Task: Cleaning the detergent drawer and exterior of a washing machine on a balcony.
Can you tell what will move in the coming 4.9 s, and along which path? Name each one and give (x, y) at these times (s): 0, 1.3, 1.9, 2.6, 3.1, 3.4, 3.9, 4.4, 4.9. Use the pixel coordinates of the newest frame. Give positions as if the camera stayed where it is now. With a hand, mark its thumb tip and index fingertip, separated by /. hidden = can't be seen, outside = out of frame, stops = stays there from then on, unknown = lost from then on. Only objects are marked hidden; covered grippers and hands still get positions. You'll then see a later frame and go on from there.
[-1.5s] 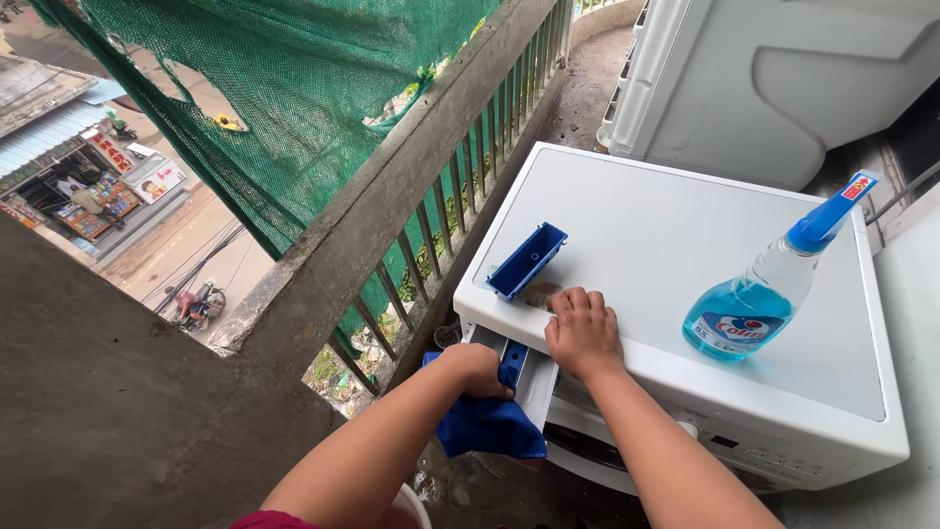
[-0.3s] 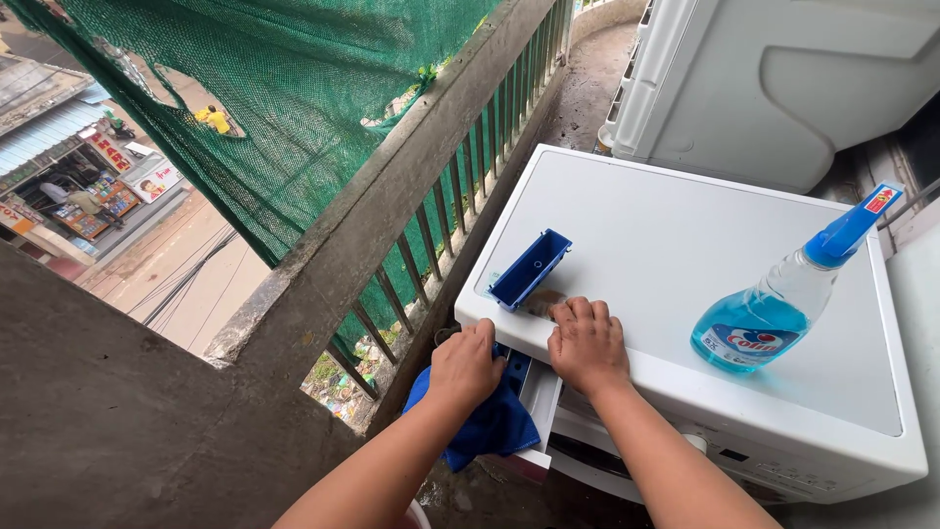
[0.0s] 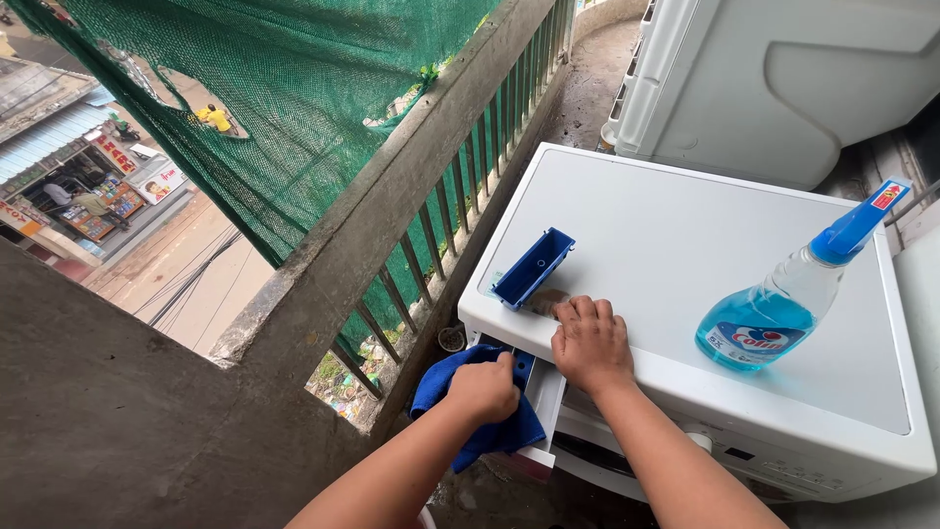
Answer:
blue cleaning cloth: (485, 414) (490, 411) (501, 397) (489, 393) (469, 392) (469, 403) (471, 381) (471, 408) (474, 390)
left hand: (507, 389)/(503, 379) (498, 391)/(480, 372) (547, 383)/(514, 354) (546, 424)/(503, 348) (538, 429)/(513, 359) (498, 382)/(482, 371) (535, 395)/(519, 357) (509, 417)/(509, 408) (542, 389)/(527, 356)

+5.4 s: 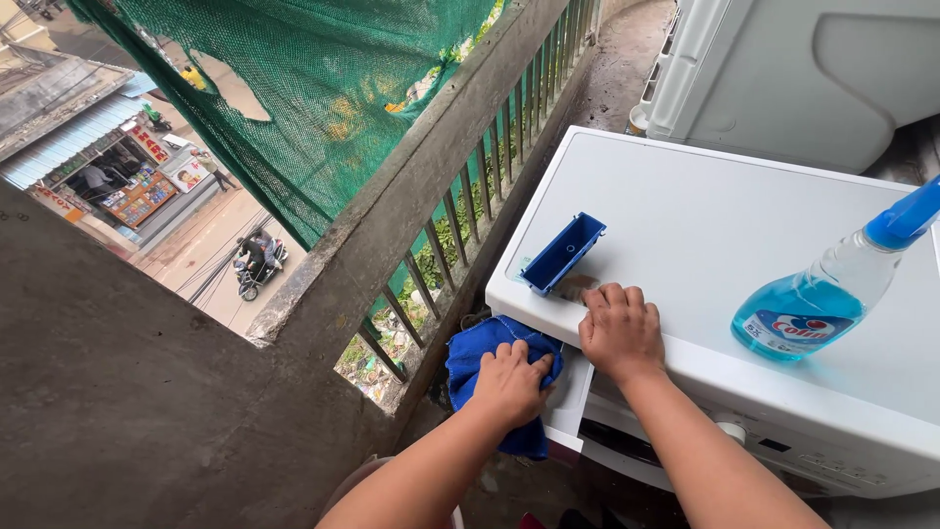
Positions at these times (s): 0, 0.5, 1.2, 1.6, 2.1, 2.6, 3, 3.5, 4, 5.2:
blue cleaning cloth: (492, 375) (489, 377) (489, 380) (491, 397) (548, 414) (550, 423) (553, 421) (546, 422) (550, 425) (524, 387)
left hand: (552, 390)/(551, 360) (573, 407)/(530, 389) (544, 422)/(525, 404) (542, 378)/(542, 363) (597, 413)/(573, 386) (604, 446)/(566, 392) (615, 428)/(569, 380) (598, 440)/(557, 408) (577, 430)/(565, 403) (571, 418)/(588, 387)

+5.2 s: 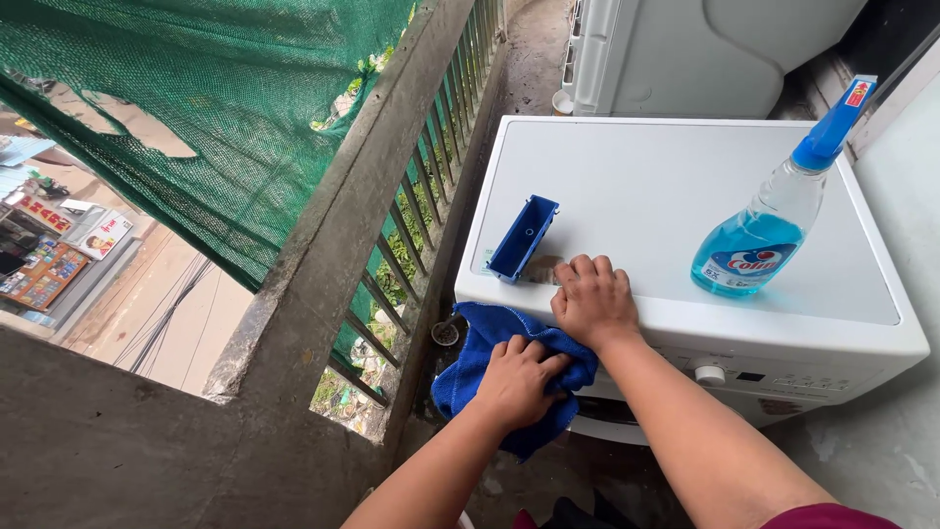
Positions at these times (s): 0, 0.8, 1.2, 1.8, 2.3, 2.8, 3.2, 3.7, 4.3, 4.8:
blue cleaning cloth: (508, 373) (487, 366) (483, 378) (490, 379) (482, 380) (480, 377) (502, 386) (534, 356) (628, 336) (588, 354)
left hand: (559, 393)/(570, 360) (516, 394)/(529, 367) (581, 402)/(551, 363) (587, 403)/(547, 356) (559, 420)/(531, 384) (555, 416)/(539, 384) (551, 365)/(519, 347) (527, 286)/(513, 272) (548, 277)/(545, 272) (460, 368)/(488, 281)
right hand: (563, 291)/(562, 274) (565, 290)/(562, 274) (564, 290)/(562, 273) (563, 292)/(562, 269) (562, 290)/(560, 271) (562, 289)/(561, 271) (563, 288)/(562, 269) (557, 282)/(561, 277) (644, 288)/(628, 279) (554, 350)/(532, 325)

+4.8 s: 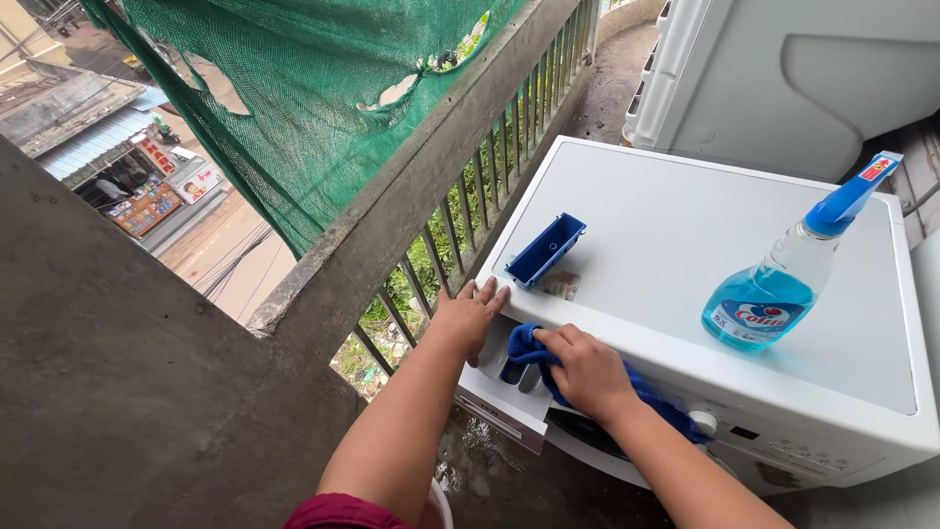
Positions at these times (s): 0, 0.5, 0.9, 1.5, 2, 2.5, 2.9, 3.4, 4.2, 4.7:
blue cleaning cloth: (587, 376) (561, 409) (567, 420) (534, 409) (547, 405) (555, 437) (606, 434) (555, 403) (566, 381) (549, 373)
left hand: (466, 364)/(509, 289) (464, 369)/(512, 286) (469, 357)/(514, 285) (469, 362)/(513, 289) (481, 324)/(512, 286) (476, 326)/(513, 286) (476, 323)/(511, 285) (477, 325)/(509, 284) (474, 323)/(514, 285) (486, 313)/(517, 285)
right hand: (555, 365)/(539, 336) (545, 394)/(519, 391) (545, 399)/(521, 402) (531, 418)/(505, 392) (522, 391)/(497, 373) (579, 436)/(554, 439) (576, 382)/(551, 360) (560, 383)/(550, 378) (573, 311)/(586, 297) (500, 382)/(482, 351)

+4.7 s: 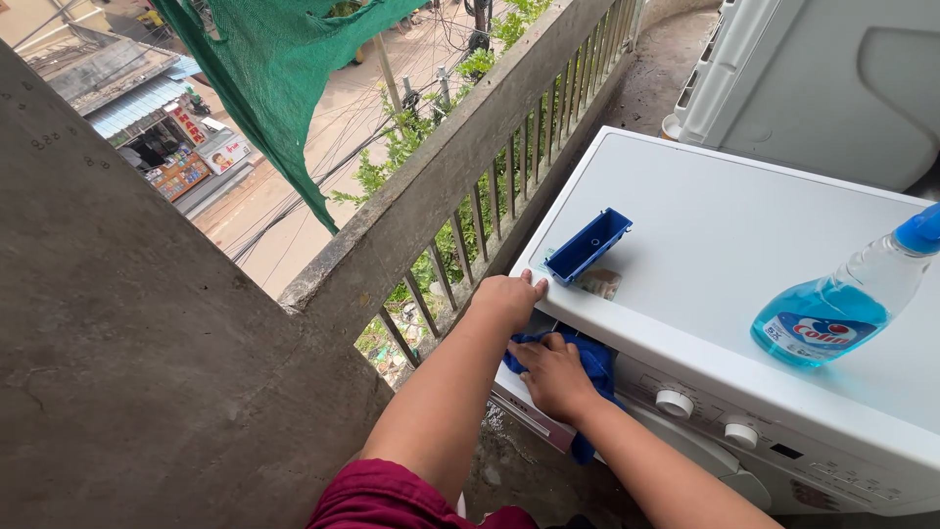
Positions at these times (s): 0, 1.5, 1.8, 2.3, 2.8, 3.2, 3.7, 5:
blue cleaning cloth: (579, 375) (586, 385) (571, 386) (585, 405) (589, 409) (587, 410) (596, 411) (595, 408)
left hand: (516, 307)/(549, 281) (540, 291)/(529, 295) (540, 290)/(529, 295) (533, 298)/(531, 296) (531, 301)/(535, 295) (527, 311)/(532, 308) (534, 301)/(535, 303) (528, 305)/(536, 301)
right hand: (527, 379)/(510, 347) (576, 351)/(559, 330) (557, 375)/(547, 362) (546, 385)/(544, 371) (553, 382)/(542, 382) (548, 400)/(535, 382) (574, 373)/(545, 372) (573, 352)/(551, 347)

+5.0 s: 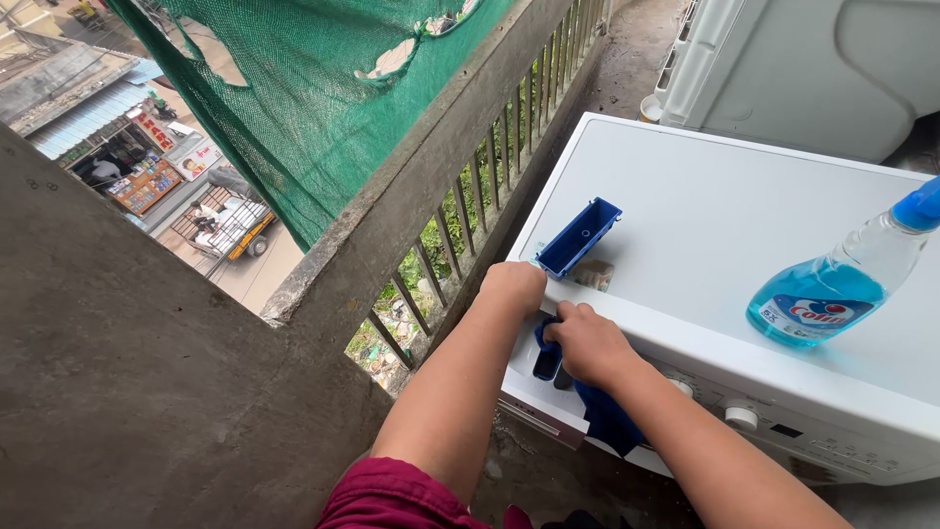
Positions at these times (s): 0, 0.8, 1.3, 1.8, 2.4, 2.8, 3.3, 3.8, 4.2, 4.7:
blue cleaning cloth: (596, 403) (581, 374) (580, 364) (583, 357) (584, 369) (582, 387) (586, 387) (583, 410) (584, 394) (584, 389)
right hand: (571, 347)/(548, 343) (492, 379)/(483, 349) (514, 368)/(507, 360) (507, 354)/(498, 344) (517, 374)/(506, 367) (528, 408)/(516, 404) (504, 392)/(491, 389) (583, 418)/(560, 421) (547, 408)/(527, 407) (491, 388)/(487, 367)

